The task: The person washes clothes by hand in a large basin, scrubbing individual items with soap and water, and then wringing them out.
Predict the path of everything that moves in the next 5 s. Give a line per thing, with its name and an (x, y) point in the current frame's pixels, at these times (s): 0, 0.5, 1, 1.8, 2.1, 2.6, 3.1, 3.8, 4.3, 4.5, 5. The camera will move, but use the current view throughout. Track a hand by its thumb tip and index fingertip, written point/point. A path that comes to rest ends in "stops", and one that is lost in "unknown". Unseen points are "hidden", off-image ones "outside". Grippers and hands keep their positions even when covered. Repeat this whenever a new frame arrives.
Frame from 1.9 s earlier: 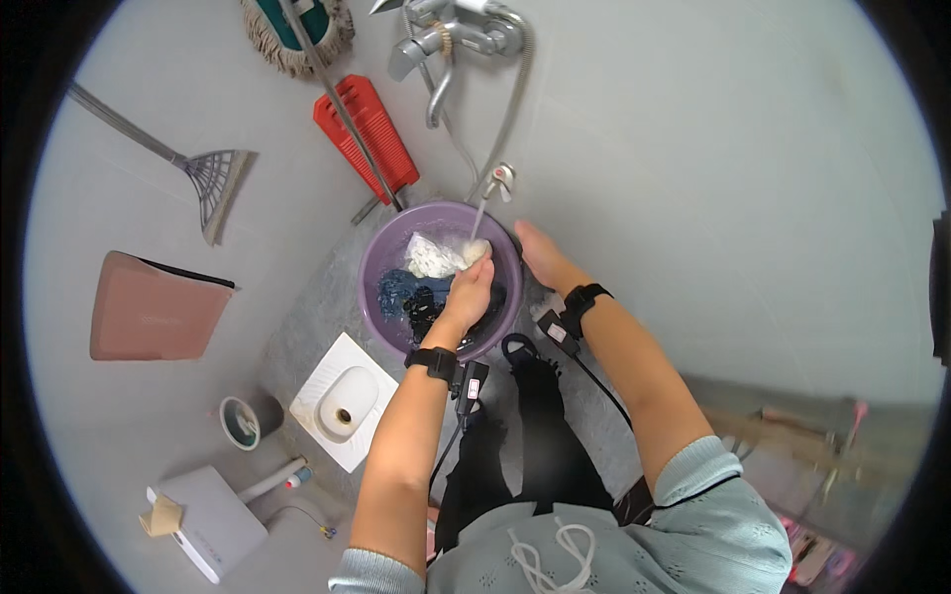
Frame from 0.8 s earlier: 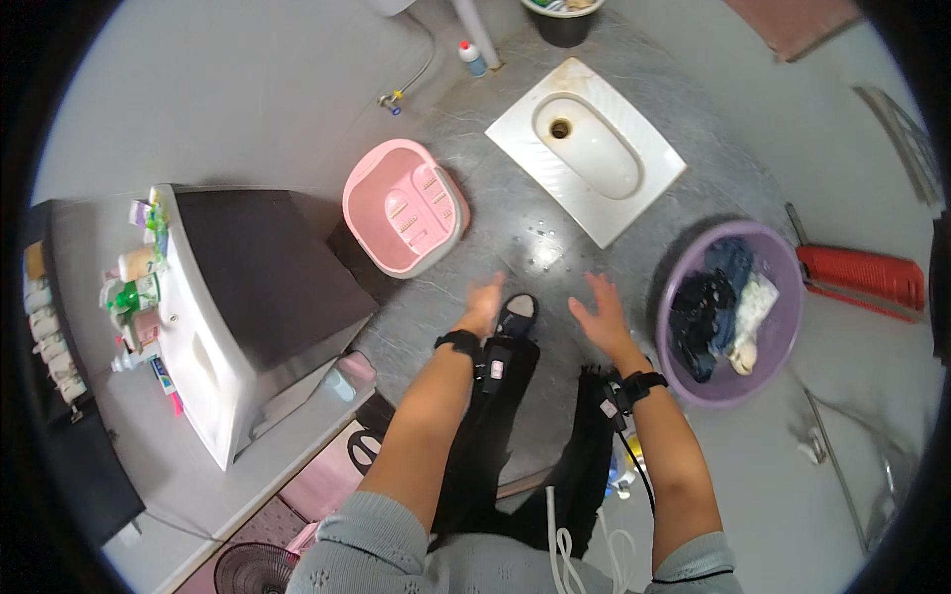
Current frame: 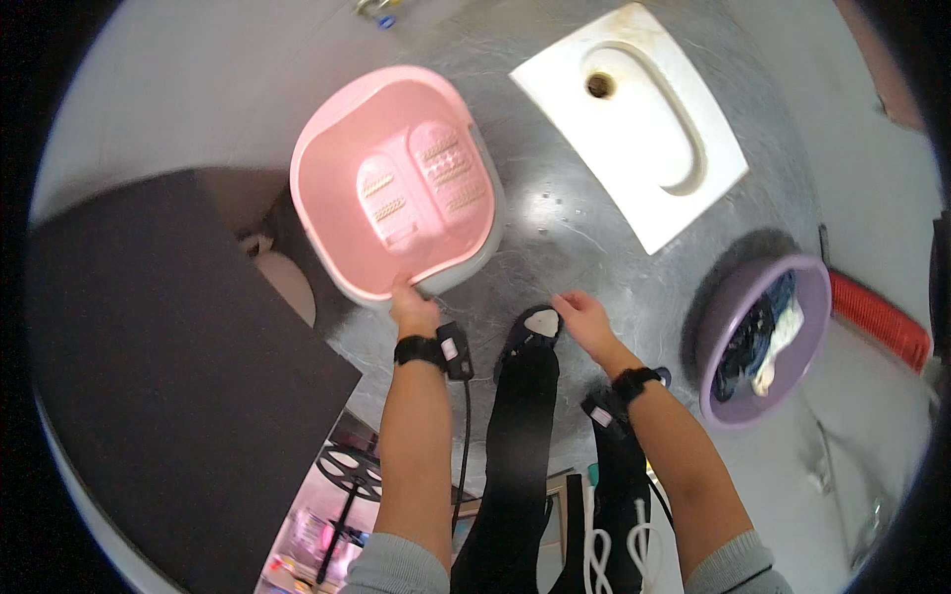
pink foot basin: (395, 186) (686, 323) (809, 422) (810, 425) (824, 441) (807, 417) (813, 417) (817, 430) stops
small wall tap handle: (820, 477) (820, 477) (820, 477) (834, 455) stops
left hand: (404, 268)/(408, 269) (533, 364)/(517, 338) (796, 430)/(795, 411) (812, 433)/(801, 420) (818, 431)/(810, 424) (837, 391)/(832, 373) (807, 425)/(807, 402) (846, 408)/(848, 390) (828, 410)/(836, 386) (835, 408)/(839, 381) (841, 437)/(847, 415)
right hand: (554, 296)/(557, 302) (674, 384)/(673, 372) (816, 466)/(826, 457) (824, 465)/(828, 457) (785, 471)/(776, 474) (755, 452)/(746, 446) (777, 446)/(768, 445) (762, 469)/(752, 458) (775, 483)/(764, 477) (761, 473)/(751, 471) (761, 480)/(757, 470)

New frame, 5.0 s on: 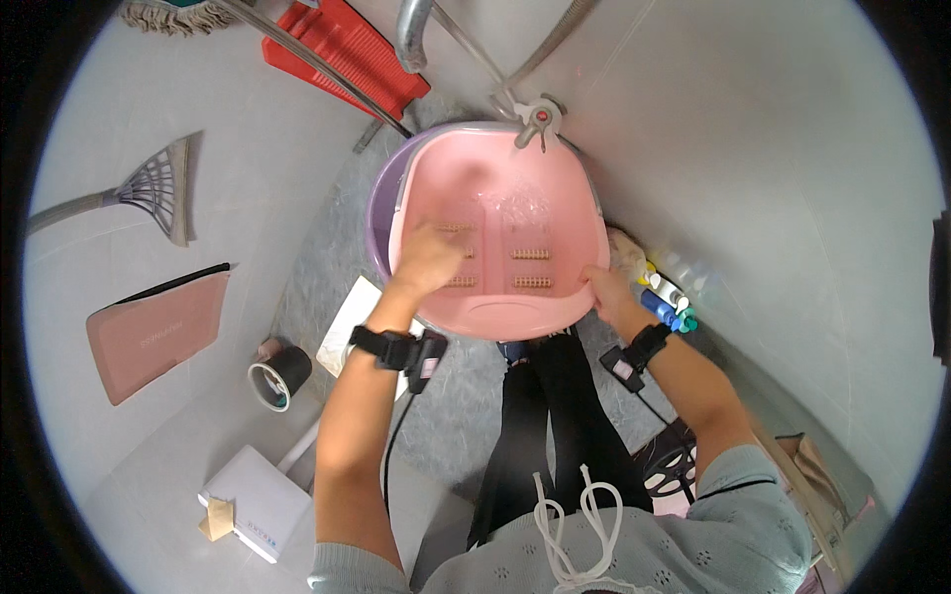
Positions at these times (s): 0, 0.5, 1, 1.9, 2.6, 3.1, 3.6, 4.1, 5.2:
pink foot basin: (499, 232) (502, 236) (468, 275) (403, 381) (353, 357) (353, 382) (385, 415) (347, 420) (392, 380)
left hand: (465, 236)/(444, 204) (533, 150)/(536, 141) (413, 323)/(360, 316) (375, 459)/(367, 458) (368, 430)/(373, 430) (347, 465)/(338, 458) (347, 430)/(346, 432) (347, 381)/(340, 387) (409, 437)/(406, 434)
right hand: (581, 276)/(580, 262) (585, 278)/(583, 269) (535, 283)/(536, 275) (436, 380)/(446, 372) (361, 378)/(365, 359) (390, 372)/(386, 357) (425, 408)/(428, 399) (410, 447)/(412, 444) (428, 369)/(426, 337)

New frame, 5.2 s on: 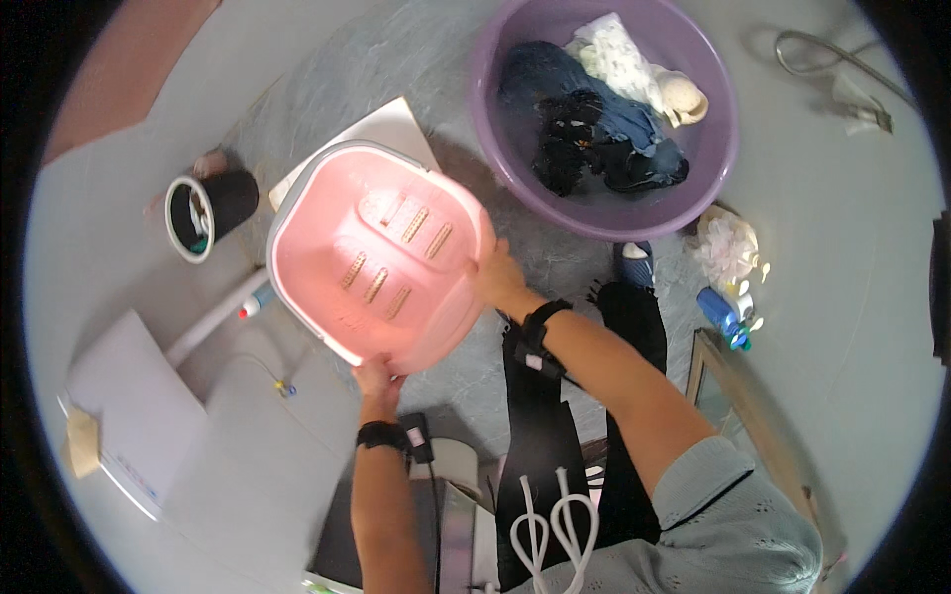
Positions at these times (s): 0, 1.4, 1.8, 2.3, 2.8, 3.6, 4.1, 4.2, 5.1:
pink foot basin: (380, 257) (464, 324) (464, 324) (464, 324) (464, 324) (472, 329) (442, 291) (395, 243) (380, 45)
black garment: (591, 150) (588, 164) (592, 168) (609, 171) (624, 177) (631, 172) stops
blue garment: (572, 85) (572, 85) (572, 85) (572, 85) (572, 85) (572, 85) (572, 85) (572, 85) (612, 114)
left hand: (388, 354)/(378, 347) (555, 175)/(552, 151) (553, 182)/(551, 161) (561, 152)/(540, 111) (579, 154)/(569, 124) (461, 287)/(462, 258) (360, 309)/(351, 296) (314, 297)/(299, 286) (371, 125)/(380, 129)
right hand: (471, 262)/(491, 213) (570, 157)/(565, 140) (573, 145)/(573, 136) (607, 130)/(600, 109) (633, 128)/(625, 119) (533, 214)/(520, 185) (652, 211)/(656, 205) (654, 209)/(657, 204) (576, 113)/(589, 98)

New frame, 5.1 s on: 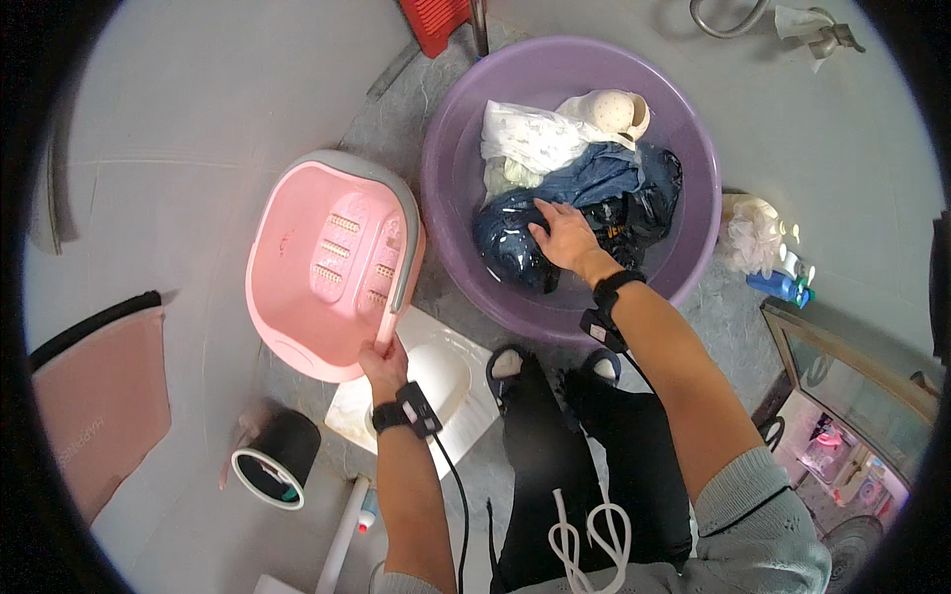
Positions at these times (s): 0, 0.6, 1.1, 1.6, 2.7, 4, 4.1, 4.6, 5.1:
small pale green garment: (507, 177) (508, 182) (533, 211) (567, 202) (559, 209) (549, 195) (549, 211) (552, 197) (563, 201)
blue garment: (565, 193) (617, 175) stops
left hand: (376, 338)/(385, 337) (448, 245)/(459, 243) (542, 197)/(530, 202) (546, 176)/(569, 186) (541, 229)/(545, 215) (545, 217)/(542, 202) (543, 224)/(542, 215) (547, 203)/(547, 190) (556, 168)/(574, 181)
right hand: (534, 225)/(535, 198) (516, 203)/(523, 196) (545, 224)/(544, 211) (585, 163)/(576, 175) (572, 222)/(563, 206) (568, 204)/(568, 197) (561, 221)/(558, 208) (579, 192)/(586, 194) (588, 183)/(575, 181)

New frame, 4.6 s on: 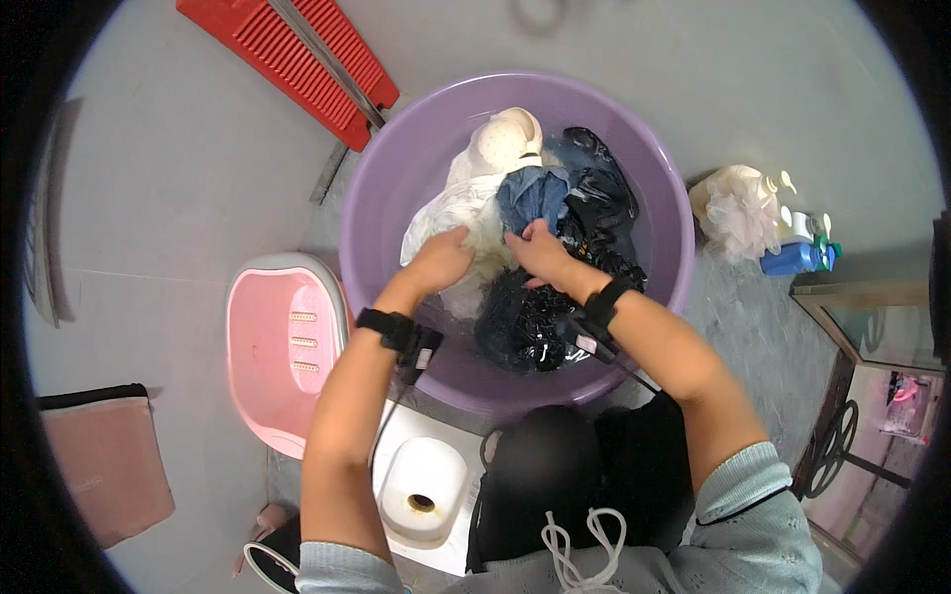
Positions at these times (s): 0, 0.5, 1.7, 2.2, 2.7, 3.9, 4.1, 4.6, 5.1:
small pale green garment: (483, 252) (475, 250) (492, 245) (380, 279) (281, 313) (301, 311) stops
cream padded bra: (504, 143) (504, 143) (504, 143) (504, 143) (504, 143) (441, 209) (451, 232) (456, 230) (457, 258)
white patterned garment: (449, 217) (449, 217) (449, 217) (449, 217) (431, 242) (487, 286) stops
left hand: (469, 261)/(471, 246) (445, 218)/(481, 225) (468, 180)/(488, 223) (475, 214)/(485, 243) (343, 279)/(301, 275) (457, 271)/(439, 260) (454, 265)/(432, 233) (452, 258)/(440, 220) (449, 289)/(440, 259)
right hand: (503, 236)/(523, 237) (485, 221)/(469, 224) (481, 264)/(486, 257) (493, 286)/(500, 272) (459, 262)/(453, 223) (457, 221)/(481, 211) (468, 251)/(484, 243) (473, 245)/(490, 225) (479, 254)/(492, 245)

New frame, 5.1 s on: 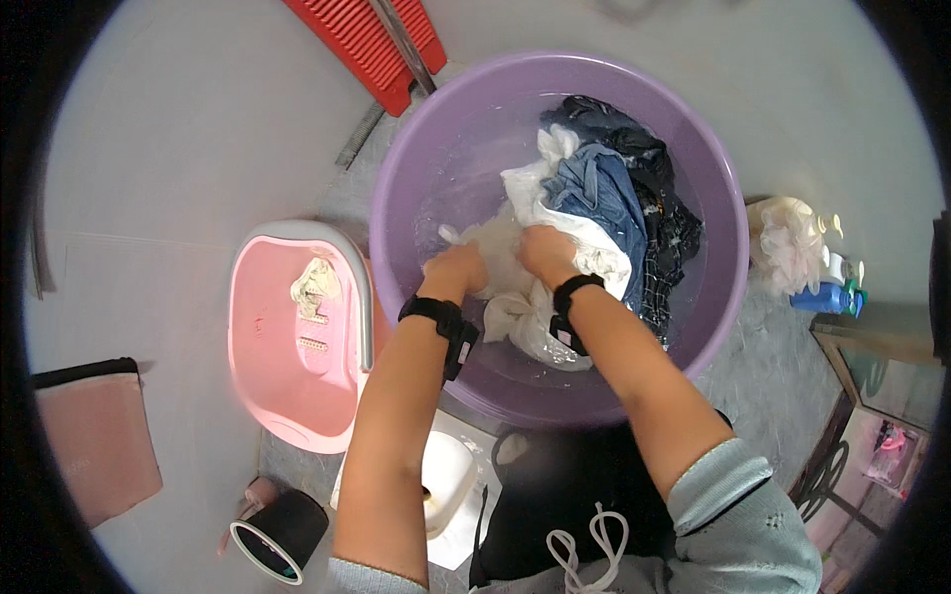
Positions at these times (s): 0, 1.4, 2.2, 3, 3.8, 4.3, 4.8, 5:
cream padded bra: (499, 252) (512, 282) (528, 213) (502, 230) (538, 224) (532, 227) (523, 234) (498, 272)
left hand: (480, 281)/(472, 248) (503, 282)/(483, 256) (544, 219)/(526, 201) (466, 212)/(452, 242) (512, 195)/(487, 183) (540, 200)/(537, 216) (479, 204)/(480, 233) (462, 222)/(449, 254)
right hand: (518, 249)/(531, 240) (517, 259)/(533, 248) (554, 182)/(533, 195) (506, 215)/(526, 205) (548, 221)/(537, 197) (543, 189)/(530, 204) (528, 225)/(535, 214) (512, 285)/(499, 255)

